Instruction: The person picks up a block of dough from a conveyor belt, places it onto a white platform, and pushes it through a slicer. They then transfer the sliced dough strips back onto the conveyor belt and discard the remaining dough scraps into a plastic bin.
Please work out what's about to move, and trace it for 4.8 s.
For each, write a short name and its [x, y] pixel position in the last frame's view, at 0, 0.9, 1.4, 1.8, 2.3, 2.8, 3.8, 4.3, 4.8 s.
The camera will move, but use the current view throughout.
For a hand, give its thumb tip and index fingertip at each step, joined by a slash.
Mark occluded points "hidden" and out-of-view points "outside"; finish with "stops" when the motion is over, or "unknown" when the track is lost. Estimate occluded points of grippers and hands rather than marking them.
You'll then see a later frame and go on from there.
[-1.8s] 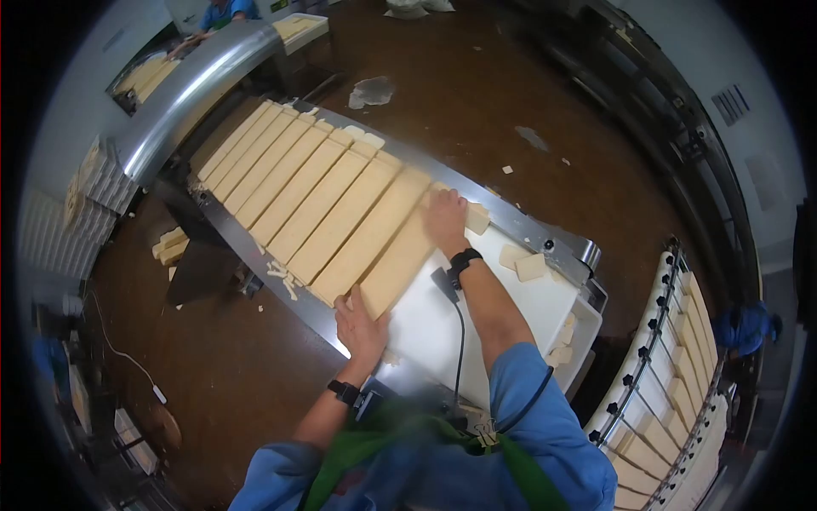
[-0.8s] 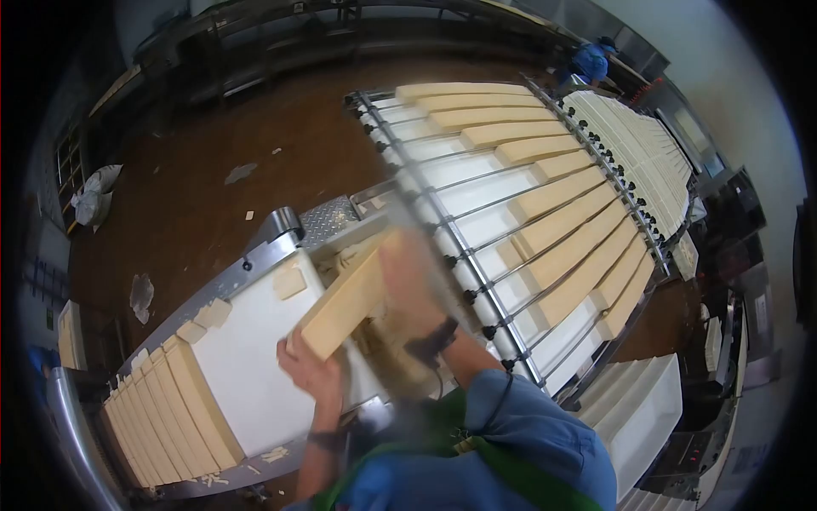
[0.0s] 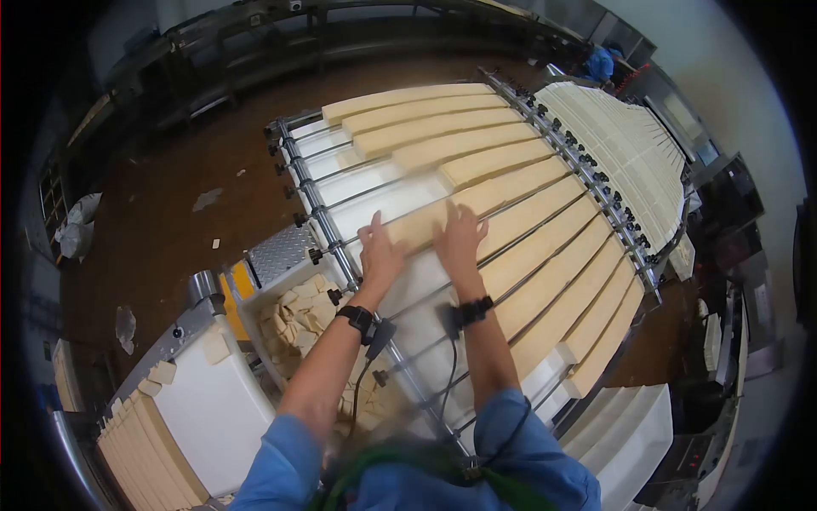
long beige dough block: [428, 222] [461, 226] [461, 226] [461, 226] [461, 226] [461, 226] [461, 226] hidden hidden
long beige dough block: [170, 450] [170, 450] [177, 444] [186, 437] [228, 426] [324, 245] [384, 203] [410, 200] [410, 200]
long beige dough block: [153, 455] [153, 455] [153, 455] [153, 455] [153, 455] [153, 455] [153, 455] [153, 455] [175, 450]
left hand: [409, 244]/[382, 214] [206, 447]/[185, 438] [197, 490]/[180, 495] [201, 483]/[178, 481] [225, 467]/[197, 454] [277, 303]/[259, 262] [333, 217]/[317, 202] [215, 446]/[197, 438] [201, 490]/[183, 496]
right hand: [434, 224]/[450, 201] [192, 383]/[177, 366] [142, 412]/[137, 397] [157, 405]/[157, 389] [220, 402]/[228, 380] [376, 191]/[392, 179] [389, 251]/[384, 218] [193, 390]/[178, 376] [143, 409]/[138, 396]

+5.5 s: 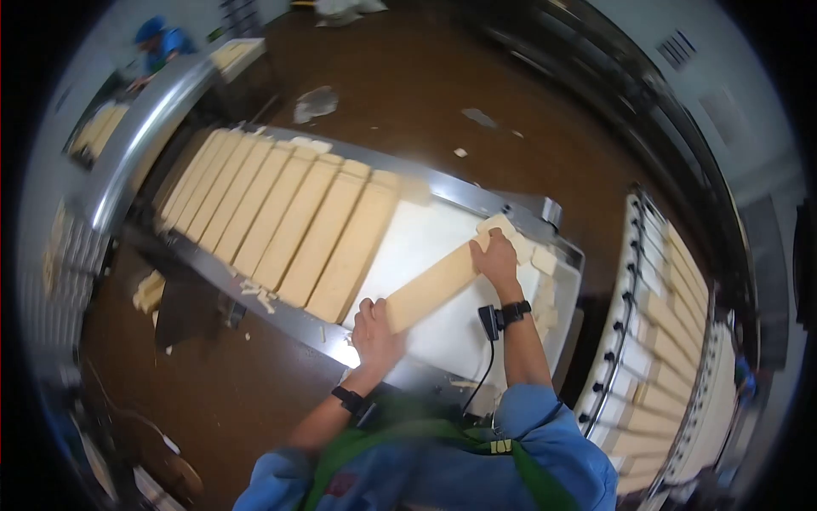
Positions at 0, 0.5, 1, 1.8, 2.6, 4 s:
long beige dough block: [431, 286] [483, 338] [597, 469] [614, 468] [647, 438] [647, 438]
long beige dough block: [355, 248] [355, 248] [355, 248] [355, 248] [389, 262] [601, 458]
left hand: [402, 332]/[380, 301] [435, 356]/[441, 321] [579, 487]/[605, 464] [596, 465]/[617, 453] [381, 327]/[350, 306] [569, 451]/[599, 431]
right hand: [470, 241]/[487, 233] [535, 336]/[555, 335] [632, 470]/[630, 470] [587, 469]/[613, 462] [417, 218]/[424, 194] [628, 474]/[627, 474]

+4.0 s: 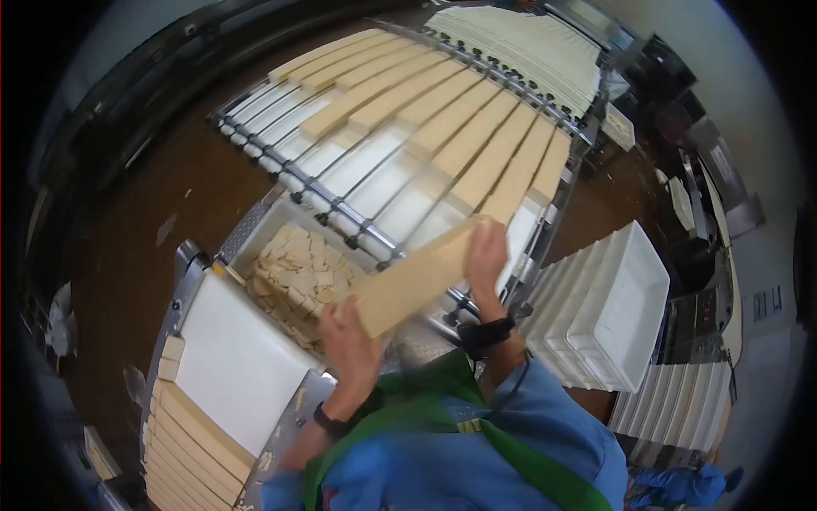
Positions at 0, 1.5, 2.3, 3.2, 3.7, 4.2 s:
long beige dough block: [419, 277] [527, 232] hidden hidden hidden hidden
long beige dough block: [204, 431] [204, 431] [215, 414] [245, 355] [337, 171] [368, 143]
left hand: [378, 331]/[351, 297] [375, 307]/[364, 277] [244, 446]/[226, 462] [255, 400]/[222, 399] [319, 207]/[292, 179] [341, 174]/[322, 154]
right hand: [479, 225]/[484, 221] [468, 270]/[472, 234] [171, 394]/[162, 381] [230, 311]/[235, 289] [363, 131]/[374, 125] [343, 167]/[351, 142]

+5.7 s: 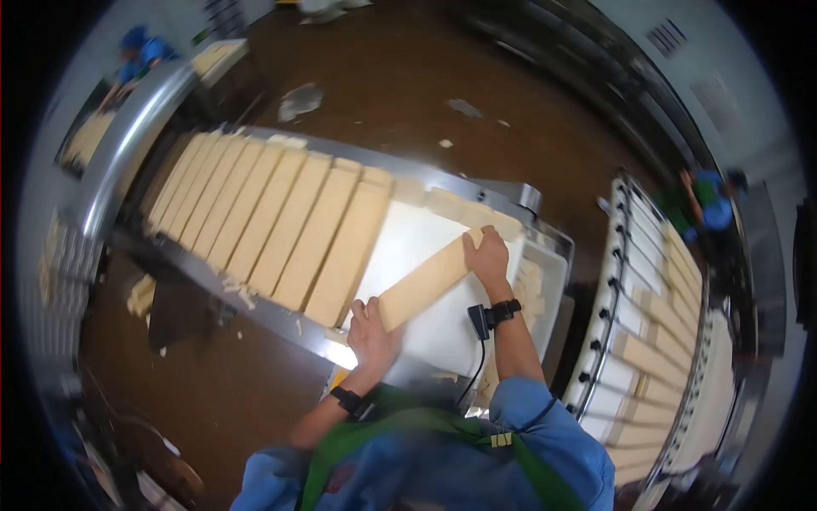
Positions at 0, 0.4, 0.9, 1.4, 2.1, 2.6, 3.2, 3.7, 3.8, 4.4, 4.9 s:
long beige dough block: [425, 281] [455, 303] [596, 366] [599, 368] [624, 378] [649, 414] stops
long beige dough block: [350, 249] [350, 249] [350, 249] [350, 249] [350, 249] [350, 249] [390, 266] [464, 307] [465, 309] [611, 409] [616, 407]
left hand: [400, 328]/[372, 299] [423, 335]/[419, 298] [598, 383]/[624, 358] [626, 380]/[639, 353] [590, 353]/[604, 337] [383, 333]/[345, 321] [389, 329]/[355, 305] [428, 343]/[420, 299] [425, 346]/[424, 302] [588, 423]/[614, 397] [613, 418]/[626, 396]
right hand: [460, 235]/[474, 230] [517, 291]/[532, 288] [650, 376]/[653, 378] [647, 376]/[654, 382] [606, 373]/[624, 359] [468, 260]/[473, 237] [404, 206]/[415, 196] [521, 284]/[536, 286] [523, 296]/[537, 295] [644, 410]/[644, 409] [641, 401]/[641, 408]

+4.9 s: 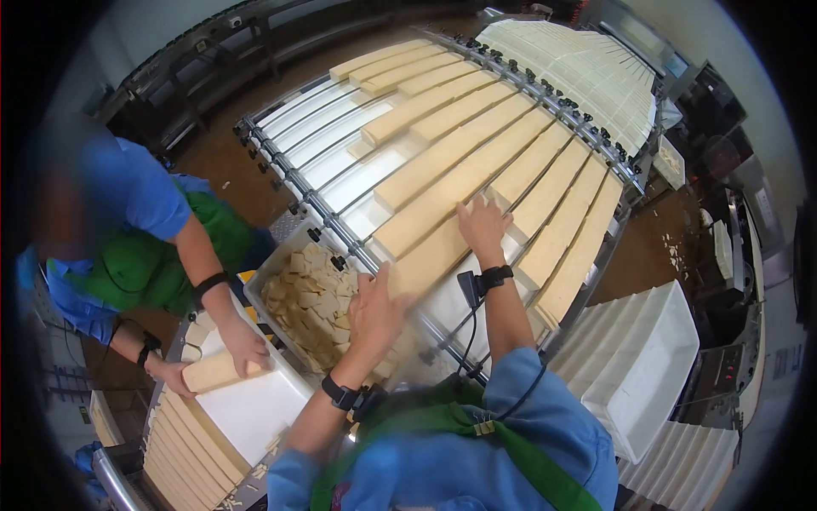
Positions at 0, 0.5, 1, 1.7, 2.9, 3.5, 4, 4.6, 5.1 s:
long beige dough block: [433, 257] [446, 242] [444, 246] [436, 257] [442, 249] [453, 240] [462, 227] stops
small square dough scrap: hidden hidden hidden hidden hidden [501, 203] [423, 258] hidden hidden
left hand: [406, 295]/[386, 265] [401, 279]/[397, 253] [398, 281]/[399, 256] [384, 288]/[383, 264] [383, 292]/[387, 266] [422, 281]/[411, 246] [315, 327]/[296, 305] [248, 466]/[234, 483] [239, 455]/[221, 467]
right hand: [461, 204]/[480, 200] [412, 274]/[424, 244] [481, 198]/[497, 194] [471, 202]/[492, 206] [487, 192]/[489, 194] [510, 201]/[507, 202] [434, 253]/[428, 244] [202, 395]/[189, 389] [178, 393]/[172, 379]

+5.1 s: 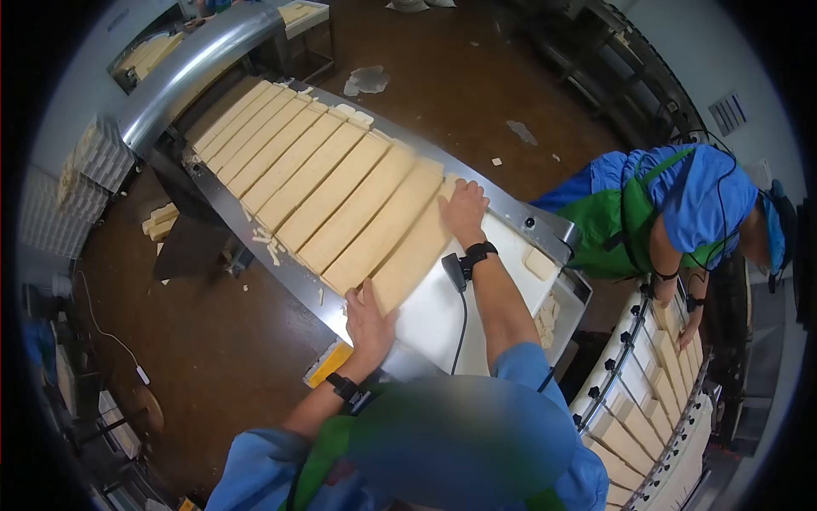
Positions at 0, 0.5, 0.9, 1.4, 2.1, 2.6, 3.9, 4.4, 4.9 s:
long beige dough block: [414, 253] [458, 284] [486, 330] [575, 476] [591, 490] [591, 491] hidden hidden hidden
long beige dough block: [357, 210] [357, 210] [357, 210] [357, 210] [357, 210] [357, 210] [400, 243] [444, 286] [474, 349]
left hand: [395, 312]/[365, 280] [417, 322]/[403, 282] [436, 344]/[447, 304] [551, 479]/[586, 463] [569, 479]/[593, 458] [562, 473]/[587, 455] [377, 300]/[350, 268] [402, 313]/[390, 274] [443, 359]/[464, 331]
right hand: [442, 199]/[458, 190] [503, 252]/[520, 247] [532, 336]/[546, 341] [605, 488]/[603, 488] [562, 477]/[583, 474] [564, 474]/[590, 470] [430, 194]/[445, 184] [496, 253]/[512, 256] [540, 381]/[557, 385]

